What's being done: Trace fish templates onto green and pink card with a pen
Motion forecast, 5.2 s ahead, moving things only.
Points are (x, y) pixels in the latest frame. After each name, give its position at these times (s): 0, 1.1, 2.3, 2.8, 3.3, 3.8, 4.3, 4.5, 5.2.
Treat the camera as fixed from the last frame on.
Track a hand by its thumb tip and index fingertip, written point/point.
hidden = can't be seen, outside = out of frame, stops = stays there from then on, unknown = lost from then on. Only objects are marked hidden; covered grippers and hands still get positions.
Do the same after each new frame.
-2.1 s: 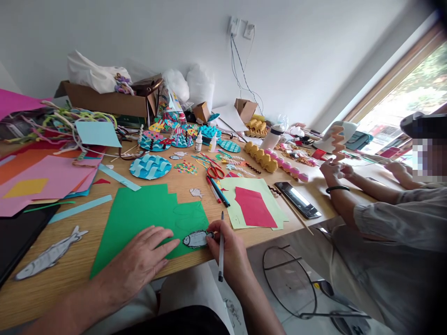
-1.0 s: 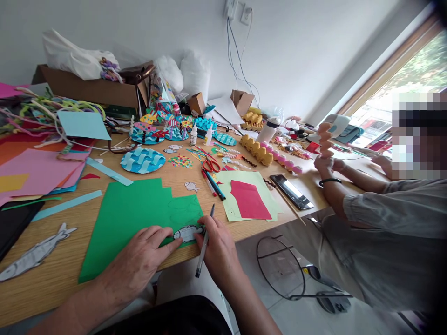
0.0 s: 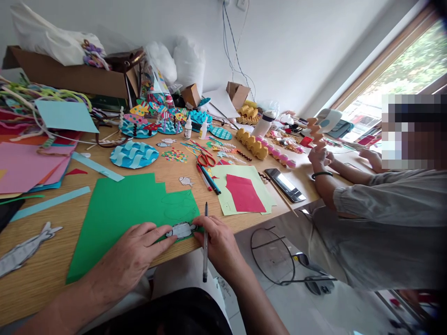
clear pen with black ends: (205, 242) (208, 237) (208, 237) (208, 237) (209, 234) (218, 226) (226, 227) (221, 234) (211, 228)
left hand: (151, 245)/(177, 238) (153, 244)/(181, 236) (154, 242)/(179, 237) (160, 245)/(181, 238) (161, 244)/(183, 237) (164, 242)/(185, 240) (160, 242)/(187, 237) (160, 243)/(186, 237) (165, 231)/(181, 239)
right hand: (197, 234)/(190, 228) (200, 229)/(192, 226) (200, 228)/(193, 226) (199, 226)/(194, 226) (190, 219)/(181, 222) (200, 217)/(193, 214) (208, 217)/(203, 217) (201, 223)/(196, 223) (192, 223)/(187, 222)

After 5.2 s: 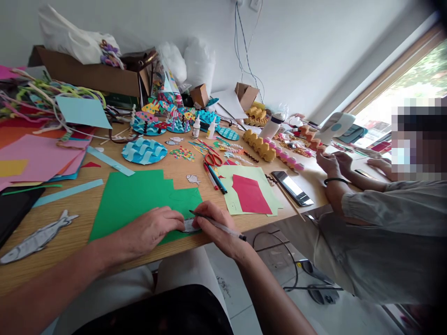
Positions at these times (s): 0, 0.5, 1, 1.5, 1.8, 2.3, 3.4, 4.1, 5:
clear pen with black ends: (218, 225) (219, 221) (215, 221) (212, 222) (210, 223) (208, 226) (207, 230) (208, 228) (221, 221)
left hand: (172, 225)/(187, 234) (183, 223)/(186, 233) (184, 223)/(186, 235) (184, 224)/(186, 234) (184, 224)/(184, 235) (184, 222)/(181, 236) (183, 222)/(177, 235) (183, 222)/(180, 236) (182, 221)/(184, 235)
right hand: (199, 220)/(194, 218) (199, 232)/(194, 234) (197, 233)/(191, 235) (196, 233)/(191, 235) (193, 233)/(189, 235) (188, 233)/(185, 235) (185, 233)/(183, 235) (187, 234)/(184, 236) (198, 218)/(198, 220)

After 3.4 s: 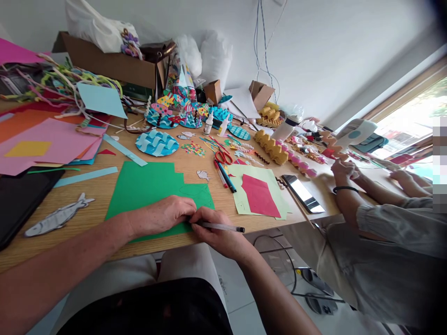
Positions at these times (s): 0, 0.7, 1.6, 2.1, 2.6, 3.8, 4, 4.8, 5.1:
clear pen with black ends: (217, 226) (217, 225) (232, 219) (228, 226) (228, 225) (212, 209) stops
left hand: (193, 216)/(186, 228) (193, 216)/(189, 229) (192, 215)/(193, 228) (197, 249)/(211, 242) (192, 243)/(205, 229) (188, 245)/(203, 235) stops
right hand: (194, 227)/(192, 229) (197, 228)/(193, 229) (208, 214)/(208, 216) (207, 215)/(204, 215) (206, 216)/(205, 218) (191, 222)/(190, 223) stops

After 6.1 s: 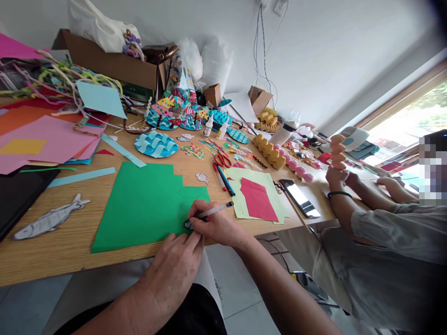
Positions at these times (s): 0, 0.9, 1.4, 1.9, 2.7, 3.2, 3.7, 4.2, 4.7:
clear pen with black ends: (210, 211) (216, 209) (216, 209) (216, 208) (217, 209) (219, 209) (223, 209) stops
left hand: (186, 248)/(202, 237) (184, 248)/(201, 235) (187, 242)/(202, 232) (187, 243)/(202, 234) (189, 242)/(203, 234) (189, 240)/(203, 235) (188, 239)/(202, 229) (190, 238)/(203, 232) (189, 237)/(203, 228)
right hand: (193, 223)/(191, 224) (198, 219)/(198, 219) (199, 218)/(199, 219) (200, 216)/(201, 217) (203, 217)/(202, 217) (204, 216)/(205, 217) (207, 216)/(208, 217) stops

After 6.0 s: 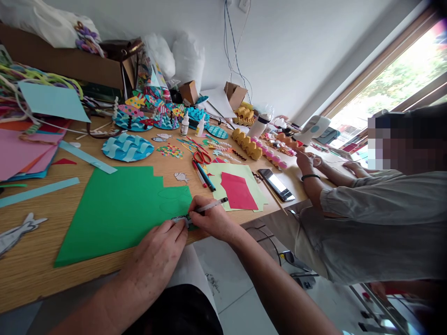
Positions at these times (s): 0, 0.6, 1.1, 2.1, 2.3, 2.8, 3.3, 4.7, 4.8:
clear pen with black ends: (207, 207) (209, 208) (211, 212) (212, 211) (213, 212) (216, 214) (216, 219) (217, 215) (216, 215)
left hand: (172, 239)/(187, 227) (171, 239)/(187, 228) (172, 239)/(186, 227) (174, 239)/(187, 226) (177, 238)/(189, 226) stops
right hand: (192, 215)/(192, 217) (194, 215)/(193, 217) (194, 219)/(194, 221) (198, 217)/(197, 218) (199, 216)/(197, 219) (201, 218)/(199, 218) (202, 221)/(201, 224) (201, 218)/(199, 219) (201, 217)/(199, 219)

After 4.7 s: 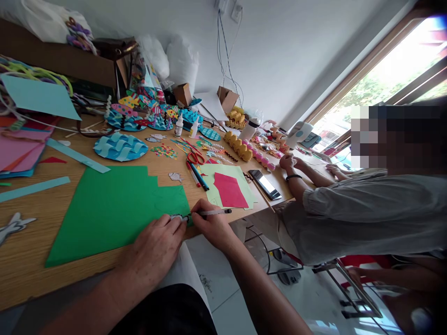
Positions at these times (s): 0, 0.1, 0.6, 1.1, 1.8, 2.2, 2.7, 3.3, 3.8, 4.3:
clear pen with black ends: (210, 212) (210, 213) (211, 219) (211, 220) (207, 216) (204, 219) (206, 222) (211, 219) (210, 220) (206, 220)
right hand: (195, 215)/(194, 217) (195, 215)/(193, 217) (197, 220)/(196, 223) (195, 222)/(194, 225) (193, 222)/(190, 224) (190, 223)/(188, 226) (193, 225)/(190, 228) (193, 223)/(191, 226) (193, 226)/(190, 229) (191, 226)/(188, 229)

